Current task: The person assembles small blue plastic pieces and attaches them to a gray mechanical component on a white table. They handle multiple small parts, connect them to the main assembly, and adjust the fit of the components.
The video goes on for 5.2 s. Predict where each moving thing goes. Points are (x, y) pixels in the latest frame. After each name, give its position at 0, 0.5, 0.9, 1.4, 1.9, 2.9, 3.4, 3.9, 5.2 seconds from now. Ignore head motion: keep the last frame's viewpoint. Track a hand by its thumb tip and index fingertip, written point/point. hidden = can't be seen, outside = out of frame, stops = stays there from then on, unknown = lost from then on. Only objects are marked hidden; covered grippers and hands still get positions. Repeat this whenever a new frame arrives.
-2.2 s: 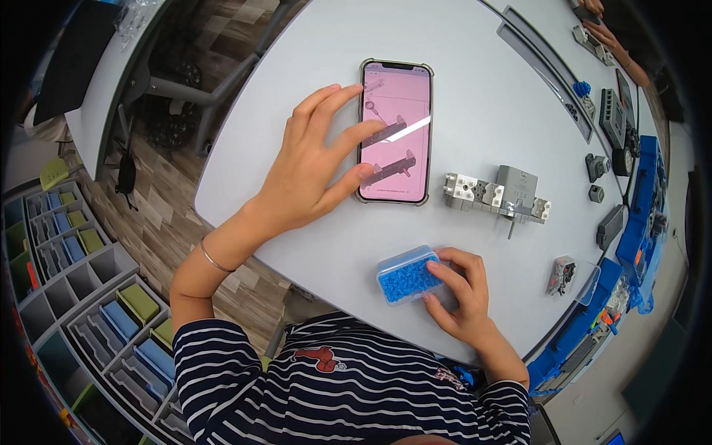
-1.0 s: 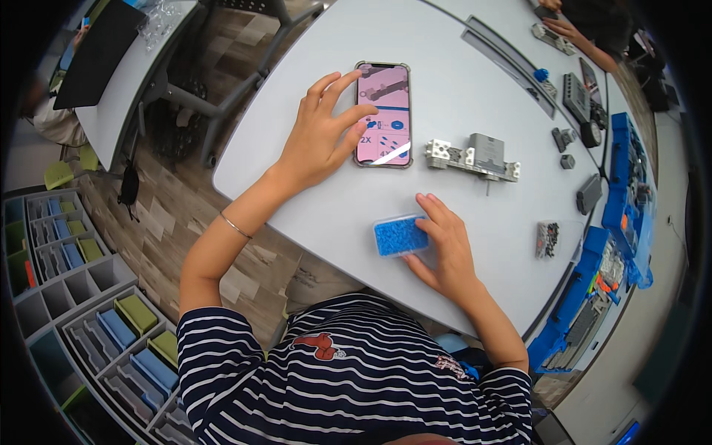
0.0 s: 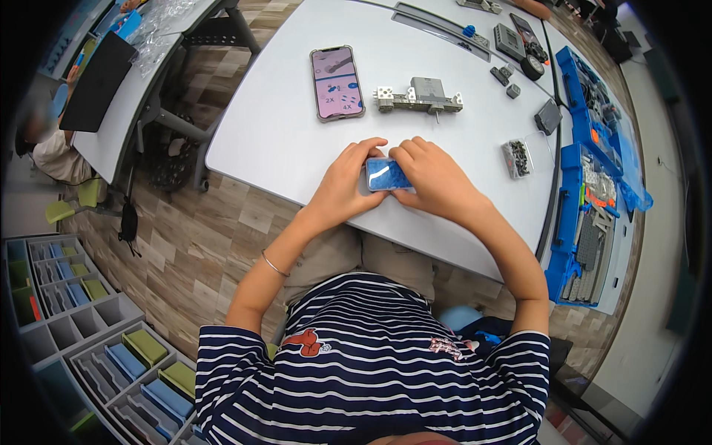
clear plastic box of blue pins: (388, 175) (390, 159) (387, 160) (385, 156) (400, 162) stops
left hand: (384, 193)/(386, 145) (395, 182)/(394, 135) (392, 175)/(394, 133) (392, 175)/(393, 125) (394, 186)/(392, 135) (400, 189)/(395, 130) (392, 181)/(406, 174) (361, 176)/(370, 189) (374, 185)/(392, 201)
right hand: (400, 190)/(398, 163) (401, 177)/(403, 136) (412, 173)/(410, 140) (402, 165)/(411, 139) (424, 114)/(413, 123) (413, 162)/(414, 156) (406, 187)/(399, 173) (408, 169)/(404, 157) (400, 189)/(396, 174)

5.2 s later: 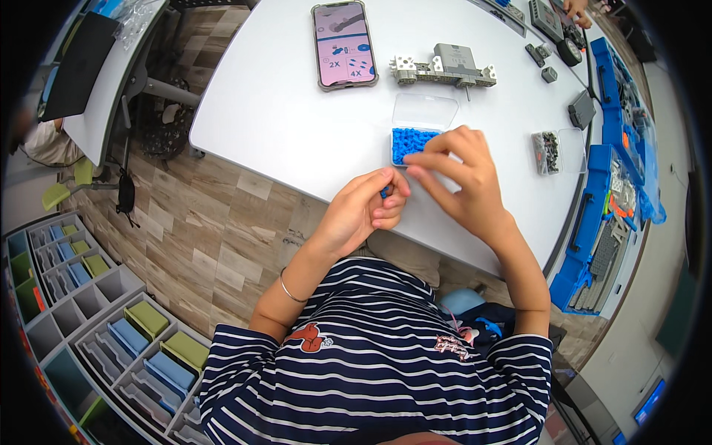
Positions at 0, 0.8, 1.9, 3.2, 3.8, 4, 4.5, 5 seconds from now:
left hand: (384, 170)/(405, 191) (380, 161)/(412, 181) (380, 159)/(420, 173) (378, 161)/(423, 174) (376, 153)/(421, 168) (376, 152)/(421, 168) (376, 152)/(421, 168) (384, 173)/(422, 168)
right hand: (416, 176)/(413, 160) (411, 179)/(411, 167) (426, 155)/(429, 149) (422, 167)/(425, 159) (423, 158)/(423, 146) (421, 154)/(421, 146) (419, 152)/(422, 146) (426, 143)/(428, 139)

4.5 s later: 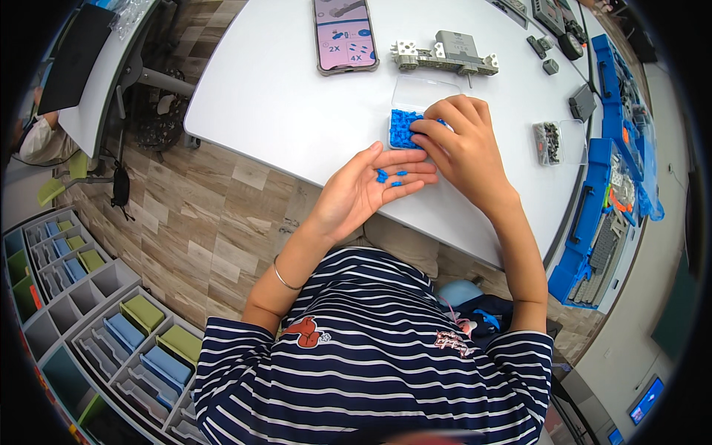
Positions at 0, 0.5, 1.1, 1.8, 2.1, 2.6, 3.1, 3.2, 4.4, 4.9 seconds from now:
left hand: (376, 137)/(421, 155) (384, 159)/(422, 155) (379, 149)/(418, 152) stops
right hand: (420, 139)/(422, 132) (427, 130)/(429, 125) (419, 166)/(413, 156) (426, 135)/(427, 128) (425, 146)/(423, 136) (425, 141)/(426, 136) (422, 144)/(426, 138) (423, 145)/(424, 137) (421, 144)/(426, 138) (423, 159)/(421, 147)

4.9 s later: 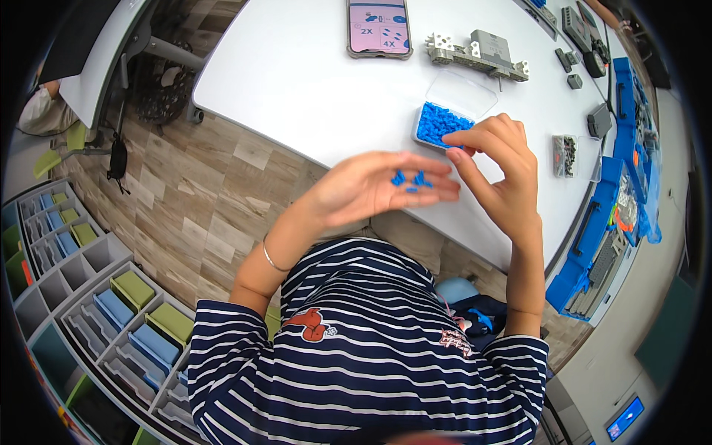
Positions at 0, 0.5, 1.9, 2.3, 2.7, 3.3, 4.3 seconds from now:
clear plastic box of blue pins: (443, 127) (443, 127) (456, 143) (449, 135) (465, 112) outside outside
handful of small blue pins: (411, 180) (375, 254) hidden hidden hidden hidden hidden
left hand: (408, 148)/(446, 170) (385, 232)/(393, 258) (456, 132)/(465, 132) (443, 145)/(459, 125) (448, 66)/(442, 68) outside outside
right hand: (450, 158)/(450, 145) (360, 198)/(350, 173) (432, 159)/(476, 86) (433, 159)/(475, 87) (449, 142)/(502, 70) (518, 103)/(557, 67) (497, 94)/(525, 63)

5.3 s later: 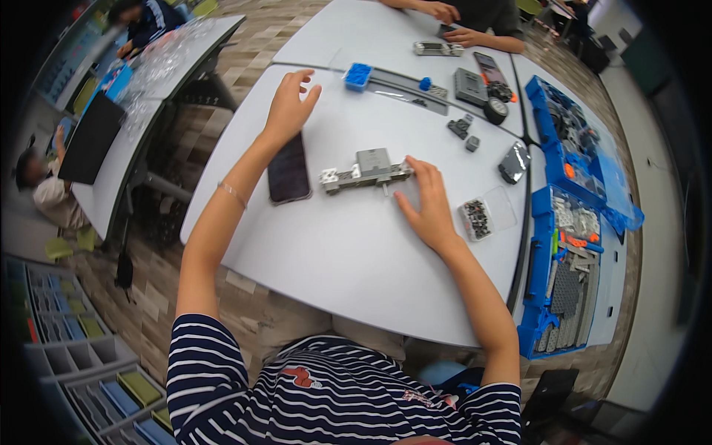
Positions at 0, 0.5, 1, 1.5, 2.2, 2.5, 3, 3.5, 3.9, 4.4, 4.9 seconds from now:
round blue plastic hub: hidden hidden hidden hidden hidden hidden hidden hidden (566, 159) (507, 121) (432, 88)
left hand: (321, 89)/(312, 81) (270, 175)/(271, 154) (274, 178)/(286, 168) (272, 181)/(286, 170) (263, 175)/(279, 171) (252, 174)/(273, 168) (218, 163)/(232, 149) (340, 158)/(349, 145) (436, 208)/(443, 196) (452, 234)/(456, 224) (465, 248)/(464, 235)
right hand: (399, 195)/(409, 158) (406, 192)/(414, 155) (410, 190)/(418, 154) (411, 190)/(418, 155) (410, 190)/(415, 156) (405, 193)/(414, 159) (392, 191)/(406, 157) (561, 150)/(565, 140) (561, 162)/(567, 157) (476, 93)/(475, 84) (436, 94)/(435, 82)

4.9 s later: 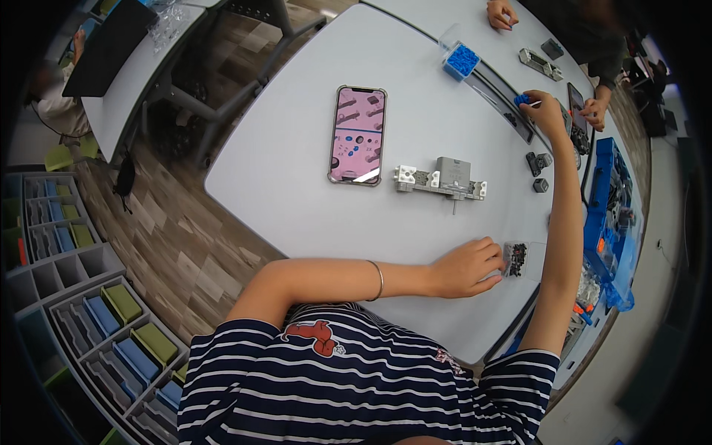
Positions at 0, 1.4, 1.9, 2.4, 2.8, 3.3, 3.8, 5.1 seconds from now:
round blue plastic hub: (521, 100) (530, 80) stops
round blue plastic hub: (522, 100) (522, 100) hidden hidden hidden hidden (532, 178) (467, 232)
left hand: (496, 282)/(499, 269) (487, 280)/(492, 274) (489, 279)/(490, 274) (490, 279)/(491, 274) (492, 278)/(491, 274) (492, 278)/(491, 274) (492, 279)/(490, 274) (414, 193)/(441, 155)
right hand: (520, 105)/(523, 92) (526, 82)/(534, 78) (514, 98)/(527, 97) (517, 102)/(530, 99) (519, 102)/(530, 97) (520, 101)/(527, 97) (531, 182)/(536, 169) (460, 237)/(470, 223)

